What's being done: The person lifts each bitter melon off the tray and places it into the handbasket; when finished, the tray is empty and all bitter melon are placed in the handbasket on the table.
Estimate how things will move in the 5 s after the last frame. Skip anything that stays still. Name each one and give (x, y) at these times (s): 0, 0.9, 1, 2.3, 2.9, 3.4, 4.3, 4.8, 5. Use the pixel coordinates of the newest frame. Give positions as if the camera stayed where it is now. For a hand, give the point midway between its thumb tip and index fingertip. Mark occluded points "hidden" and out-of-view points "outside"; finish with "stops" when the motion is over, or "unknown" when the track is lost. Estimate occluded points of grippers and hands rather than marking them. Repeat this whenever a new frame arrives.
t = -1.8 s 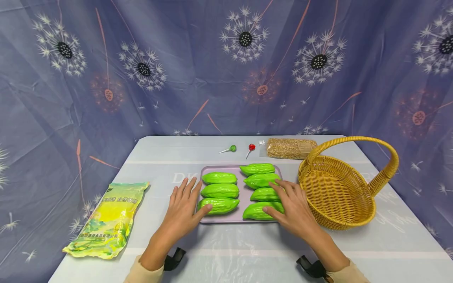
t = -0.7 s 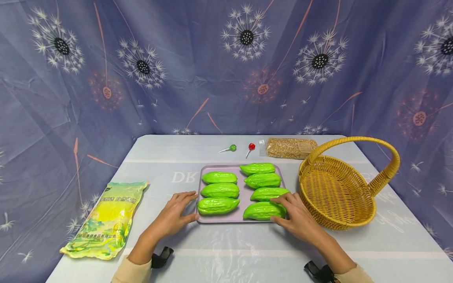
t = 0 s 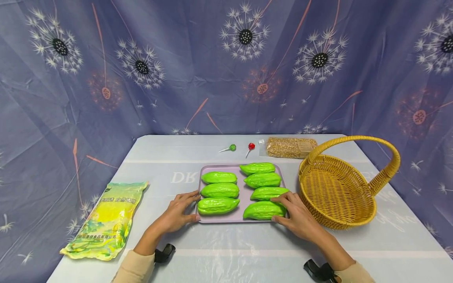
green bitter melon: (265, 211) (265, 210) (267, 208) (319, 186) (332, 180) (334, 174) (334, 166) (329, 170) (328, 171)
right hand: (273, 212) (274, 211) (276, 209) (333, 189) (347, 181) (347, 174) (343, 167) (340, 171) (338, 172)

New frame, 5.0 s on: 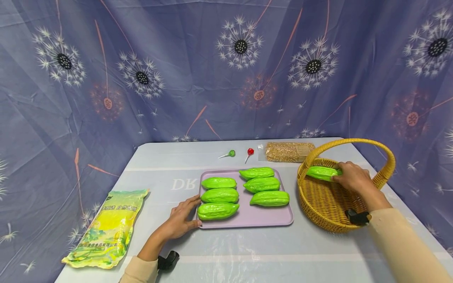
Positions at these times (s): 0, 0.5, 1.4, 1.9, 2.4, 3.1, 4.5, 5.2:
right hand: (336, 174) (335, 177) (333, 180) (332, 178) (329, 172) (320, 176) (271, 201) (266, 201)

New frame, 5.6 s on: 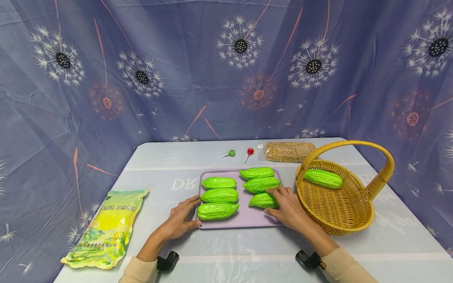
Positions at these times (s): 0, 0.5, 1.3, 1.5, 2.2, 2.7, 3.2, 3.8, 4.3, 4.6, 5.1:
green bitter melon: (268, 200) (266, 205) (273, 195) (281, 193) (317, 187) (327, 185) (329, 186) stops
right hand: (267, 203) (266, 206) (277, 197) (285, 194) (323, 189) (333, 185) (334, 187) (334, 189) stops

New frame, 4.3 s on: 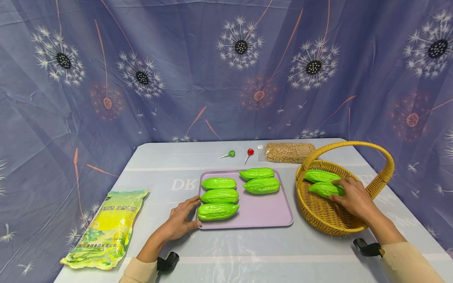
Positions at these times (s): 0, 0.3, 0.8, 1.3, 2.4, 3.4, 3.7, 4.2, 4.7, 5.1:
right hand: (334, 191) (335, 190) (335, 191) (335, 191) (325, 194) (280, 193) (268, 191) (262, 188) stops

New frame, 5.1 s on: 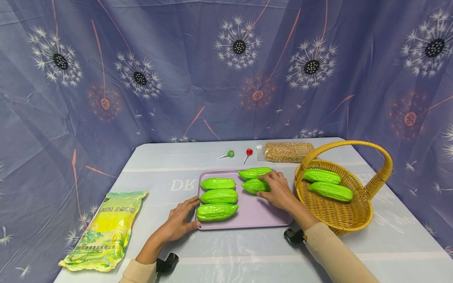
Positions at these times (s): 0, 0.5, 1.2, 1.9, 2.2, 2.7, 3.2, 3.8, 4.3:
green bitter melon: (259, 186) (257, 189) (256, 192) (259, 196) (263, 195) (279, 192) (300, 192) (324, 196) (330, 199)
right hand: (258, 187) (258, 187) (257, 188) (260, 197) (263, 196) (279, 193) (302, 193) (327, 197) (332, 199)

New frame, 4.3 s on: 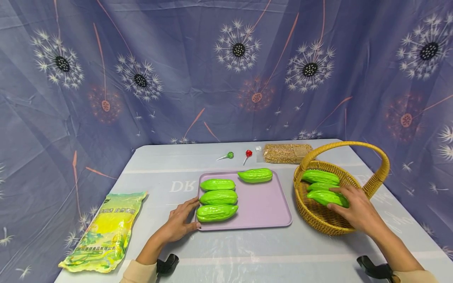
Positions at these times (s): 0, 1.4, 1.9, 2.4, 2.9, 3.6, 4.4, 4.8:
right hand: (331, 199) (334, 204) (334, 206) (333, 204) (330, 199) (315, 197) (290, 194) (275, 193)

